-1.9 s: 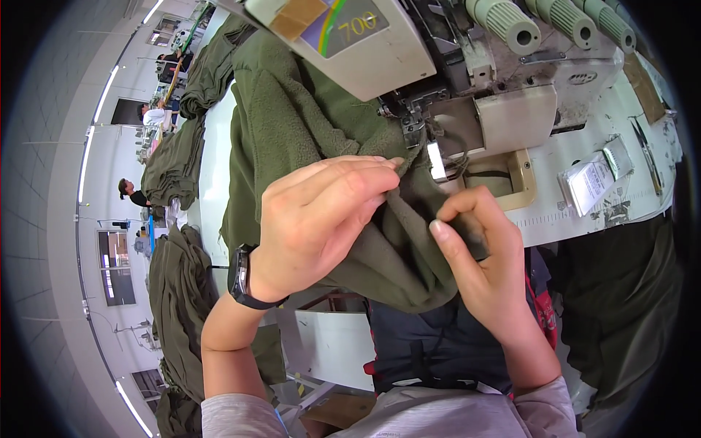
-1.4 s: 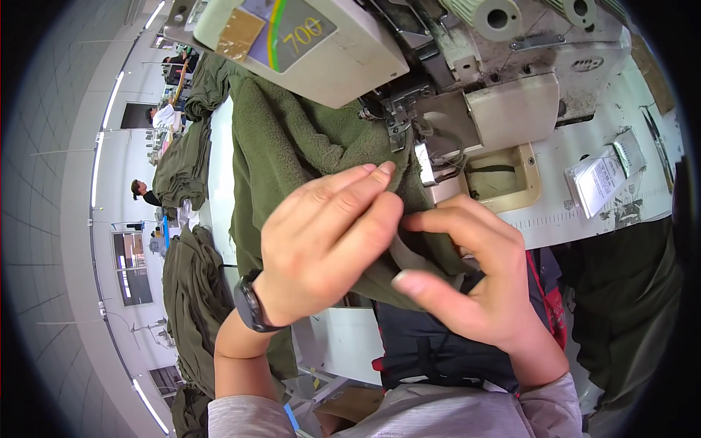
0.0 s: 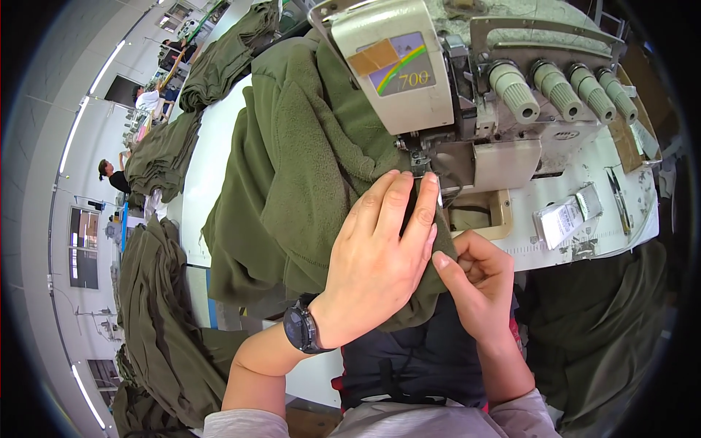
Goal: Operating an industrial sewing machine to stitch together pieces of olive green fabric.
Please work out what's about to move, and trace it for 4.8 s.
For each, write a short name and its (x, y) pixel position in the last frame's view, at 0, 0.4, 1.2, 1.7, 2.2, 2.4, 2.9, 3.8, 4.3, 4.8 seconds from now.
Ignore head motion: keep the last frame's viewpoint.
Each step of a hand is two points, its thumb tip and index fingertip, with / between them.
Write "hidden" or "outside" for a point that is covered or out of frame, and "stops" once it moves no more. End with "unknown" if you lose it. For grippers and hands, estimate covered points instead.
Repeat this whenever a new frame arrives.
olive green fleece garment: (307, 181) (305, 175) (344, 322) (375, 375) (370, 385) (361, 373) outside (376, 385) (351, 294) (337, 219)
left hand: (422, 229)/(433, 177) (413, 207)/(405, 175) (271, 407)/(268, 390) (399, 428)/(405, 434) (405, 425)/(419, 428) (401, 427)/(416, 430) outside (410, 431)/(421, 437) (423, 415)/(433, 416) (293, 149)/(293, 137)
right hand: (435, 257)/(447, 270) (414, 248)/(429, 257) (396, 399)/(391, 386) outside/(432, 400) outside/(442, 392) (439, 414)/(447, 363) outside/(420, 433) outside/(438, 411) (437, 320)/(441, 315) (422, 333)/(428, 347)

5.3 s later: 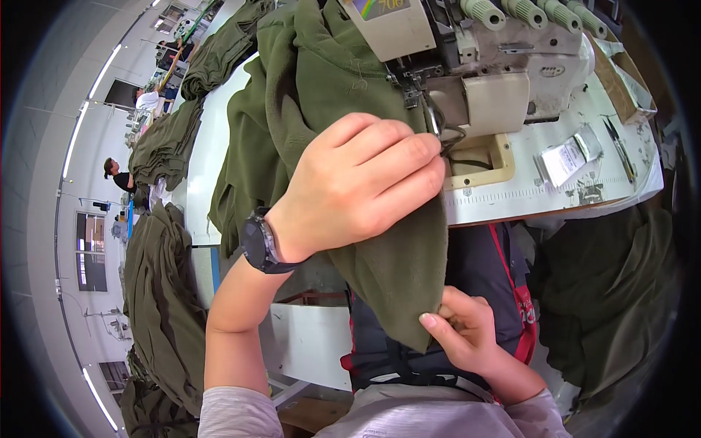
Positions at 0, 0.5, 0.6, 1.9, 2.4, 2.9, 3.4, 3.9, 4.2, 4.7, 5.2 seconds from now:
olive green fleece garment: (312, 115) (315, 124) (306, 122) (360, 227) (351, 216) (290, 135) (323, 158) (305, 110) (302, 114) (275, 105) (249, 138)
dark metal thread snips: (622, 153) (622, 153) (622, 153) (622, 153) (622, 153) (622, 153) (622, 153) (622, 153) (622, 153) (622, 153) (646, 136)
left hand: (414, 175)/(432, 157) (409, 186)/(422, 136) (400, 166)/(414, 121) (399, 323)/(413, 315) (412, 333)/(422, 309) (397, 177)/(398, 116) (375, 106)/(377, 57) (401, 176)/(420, 151) (389, 169)/(409, 151) (374, 125)/(397, 106) (368, 150)/(330, 103)
right hand: (423, 310)/(416, 294) (428, 281)/(413, 273) (430, 267)/(412, 259) (520, 277)/(425, 269) (443, 317)/(419, 294) (429, 297)/(423, 277) (433, 226)/(434, 201) (423, 177)/(420, 157) (447, 163)/(440, 138) (474, 160)/(458, 126) (639, 158)/(639, 150)

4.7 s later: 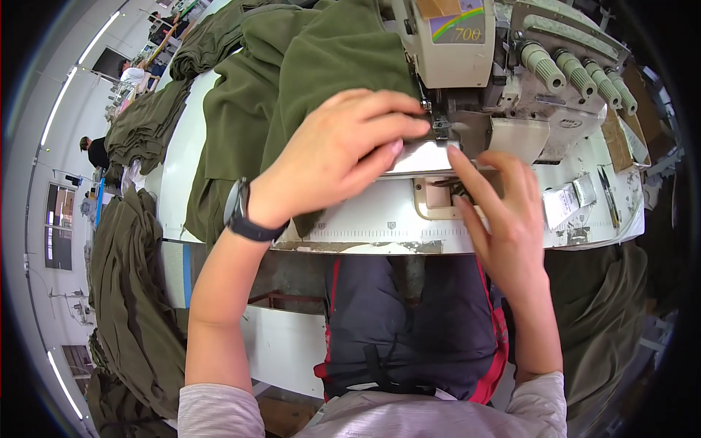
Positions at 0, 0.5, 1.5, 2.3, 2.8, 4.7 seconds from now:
olive green fleece garment: (285, 104) (248, 137) (277, 211) (258, 308) (138, 419) (44, 254)
dark metal thread snips: (609, 200) (635, 186) (628, 197) (617, 201) stops
left hand: (392, 145)/(418, 129) (380, 171)/(346, 113) (329, 357)/(332, 353) (229, 240)/(223, 216) unknown
right hand: (482, 195)/(476, 161) (625, 205)/(626, 197) (621, 202)/(626, 192) (356, 367)/(350, 355) (236, 377)/(198, 345) (647, 301)/(647, 277)

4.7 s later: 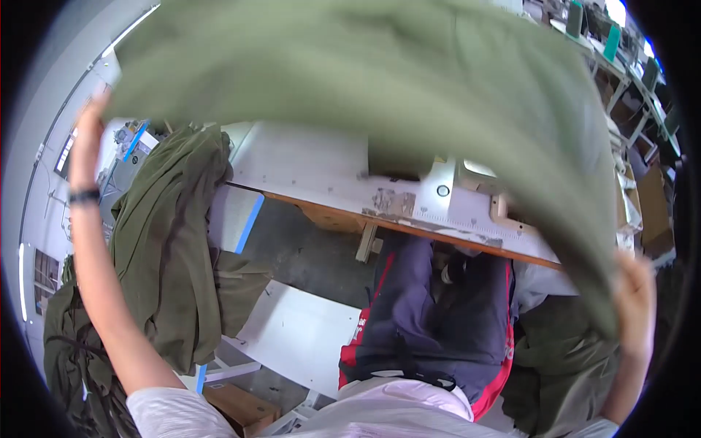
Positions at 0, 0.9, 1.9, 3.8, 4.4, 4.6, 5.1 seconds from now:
olive green fleece garment: (372, 77) (340, 172) (365, 181) (367, 235) (365, 201) (361, 207) (332, 167)
dark metal thread snips: (637, 267) (637, 267) hidden hidden hidden (634, 248) (637, 255)
left hand: (123, 107)/(131, 100) (328, 91)/(333, 92) (426, 187)/(433, 171) (428, 169)/(430, 149) (420, 168)/(416, 161) (316, 168)/(329, 177) (371, 50)/(366, 48)
right hand: (647, 327)/(648, 309) (362, 212)/(376, 176) (625, 268)/(630, 256) (441, 229)/(457, 233) (641, 262)/(645, 258) (617, 254)/(626, 241) (322, 199)/(326, 199)

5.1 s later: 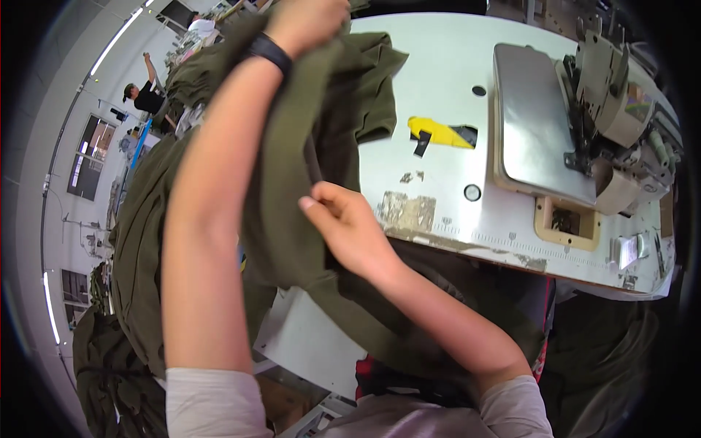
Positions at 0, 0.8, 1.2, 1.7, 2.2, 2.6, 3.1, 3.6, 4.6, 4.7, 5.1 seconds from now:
olive green fleece garment: (307, 175) (434, 191) (447, 216) (475, 227) (459, 222) (456, 164) (492, 224) (491, 227) (490, 213) (493, 203) (498, 209)
left hand: (343, 14)/(336, 13) (513, 82)/(507, 95) (528, 109)/(504, 116) (584, 112)/(572, 109) (558, 165)/(551, 159) (563, 177)/(564, 165) (568, 148)/(562, 131) (545, 141)/(529, 130) (549, 151)/(559, 131) (551, 126)/(555, 104) (562, 121)/(570, 94)
right hand: (299, 222)/(304, 219) (460, 340)/(463, 336) (465, 358)/(469, 354) (489, 389)/(469, 338) (501, 301)/(507, 303) (515, 304)/(521, 308) (540, 297)/(551, 302) (535, 276)/(542, 297) (558, 234)/(565, 260) (563, 218)/(568, 248) (562, 217)/(559, 238)

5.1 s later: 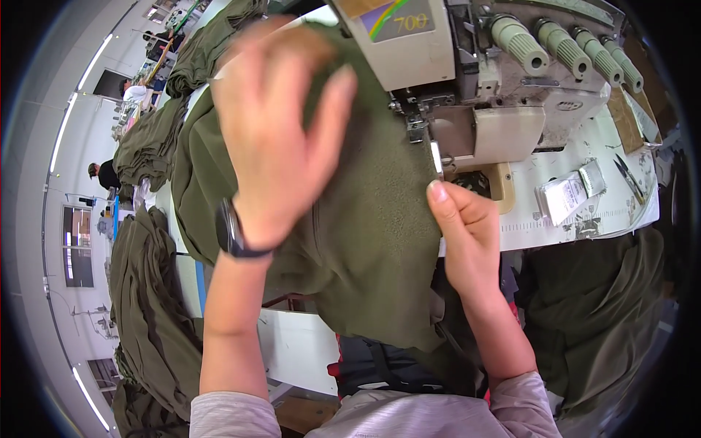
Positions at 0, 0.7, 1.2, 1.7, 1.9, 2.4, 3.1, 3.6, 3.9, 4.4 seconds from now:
olive green fleece garment: (334, 219) (330, 193) (330, 193) (326, 212) (360, 203) (272, 190) (276, 188) (278, 188) (276, 188) (272, 183)
white printed care label: hidden (573, 180) (479, 187) (390, 155) (317, 195) (421, 166) (379, 166) (390, 164) (390, 158) (390, 152)
left hand: (348, 100)/(337, 64) (543, 213)/(563, 147) (451, 237)/(488, 230) (283, 143)/(291, 122) (238, 128)/(243, 110) (396, 185)/(394, 159) (390, 213)/(410, 170) (409, 218)/(425, 164) (411, 211)/(421, 155) (407, 211)/(421, 157)
right hand: (418, 199)/(427, 222) (586, 169)/(590, 182) (574, 215)/(558, 215) (412, 231)/(433, 235) (405, 245)/(426, 248) (410, 238)/(425, 239) (411, 240)/(431, 246) (409, 241)/(429, 247) (411, 240)/(430, 243) (413, 234)/(433, 241)

